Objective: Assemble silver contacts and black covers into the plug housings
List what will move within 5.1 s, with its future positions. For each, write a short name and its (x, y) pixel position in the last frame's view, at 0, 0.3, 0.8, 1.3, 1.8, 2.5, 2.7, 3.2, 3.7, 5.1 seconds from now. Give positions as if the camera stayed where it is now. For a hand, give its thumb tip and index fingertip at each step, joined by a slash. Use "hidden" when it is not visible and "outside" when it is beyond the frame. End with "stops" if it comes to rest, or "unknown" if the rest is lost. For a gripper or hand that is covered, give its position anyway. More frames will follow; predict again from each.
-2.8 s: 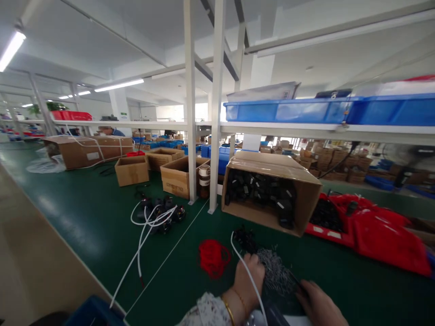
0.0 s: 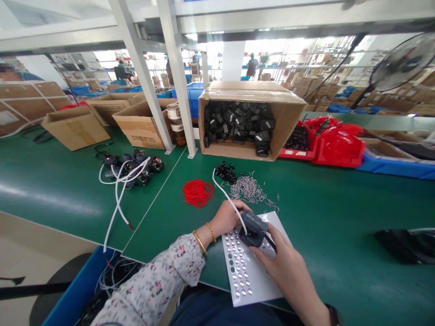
black tweezers: (271, 243) (271, 243) (270, 245) (280, 200) (309, 205) (281, 258) (288, 251) (274, 261) (273, 259) (287, 257)
left hand: (249, 214)/(251, 215) (253, 214)/(252, 215) (246, 219)/(254, 220) (228, 195)/(223, 192) (226, 193)/(223, 190) (229, 194)/(225, 192) (229, 194)/(225, 193) (238, 236)/(238, 240) (247, 242)/(245, 244) (239, 209)/(235, 204)
right hand: (257, 244)/(261, 224) (257, 244)/(261, 224) (263, 246)/(262, 224) (276, 207)/(278, 210) (290, 209)/(287, 212) (266, 254)/(264, 254) (270, 250)/(264, 249) (264, 254)/(261, 254) (267, 254)/(264, 252) (270, 252)/(273, 228)

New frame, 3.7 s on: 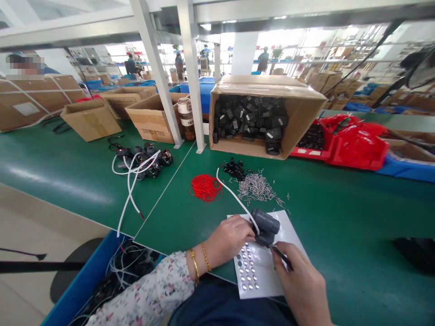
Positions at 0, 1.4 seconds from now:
black tweezers: (282, 257) (297, 256)
left hand: (256, 238)/(254, 240) (249, 205)/(245, 200)
right hand: (276, 252)/(273, 250) (279, 250)/(283, 227)

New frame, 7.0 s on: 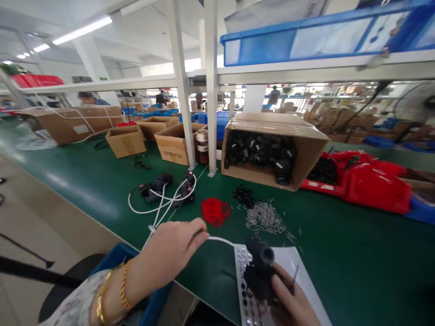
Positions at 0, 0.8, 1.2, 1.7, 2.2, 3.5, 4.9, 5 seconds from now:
black plug housing with white cable: (260, 269) (249, 274) (258, 268) (254, 266) (251, 261) (247, 261) (259, 275) (260, 277)
black tweezers: (295, 276) (261, 318) (274, 291) (288, 263) (287, 255) hidden hidden hidden
left hand: (207, 235)/(204, 241) (259, 321)/(252, 252) (268, 303)/(256, 248) (269, 304)/(260, 248) (266, 297)/(255, 244) (247, 277)/(242, 242) unknown
right hand: (265, 274)/(263, 262) (254, 267)/(249, 284) (262, 266)/(266, 250) (271, 260)/(267, 257) (263, 248)/(268, 257) (257, 274)/(252, 250) unknown

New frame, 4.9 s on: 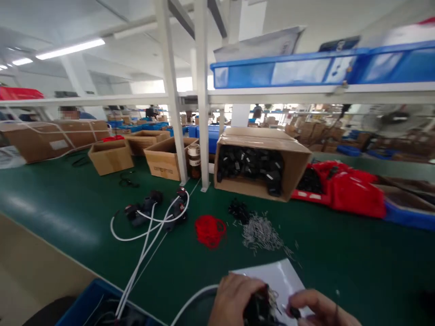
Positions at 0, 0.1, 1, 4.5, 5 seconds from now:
black plug housing with white cable: (261, 302) (262, 303) (261, 307) hidden (264, 289)
black tweezers: hidden hidden hidden (340, 259) (362, 255)

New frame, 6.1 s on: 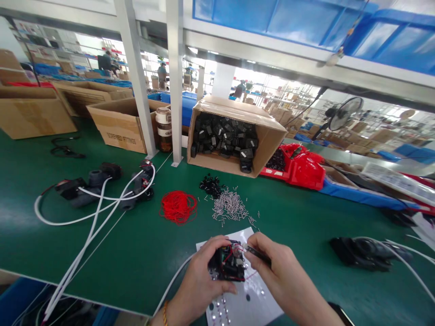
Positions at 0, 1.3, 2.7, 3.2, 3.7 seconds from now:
black tweezers: (257, 254) (222, 231) hidden (258, 274) (259, 273)
left hand: (241, 296)/(231, 245) (236, 308)/(223, 239) (223, 258)/(229, 239) (223, 275)/(227, 236) (225, 278)/(227, 237)
right hand: (247, 253)/(251, 262) (227, 242)/(230, 245) unknown

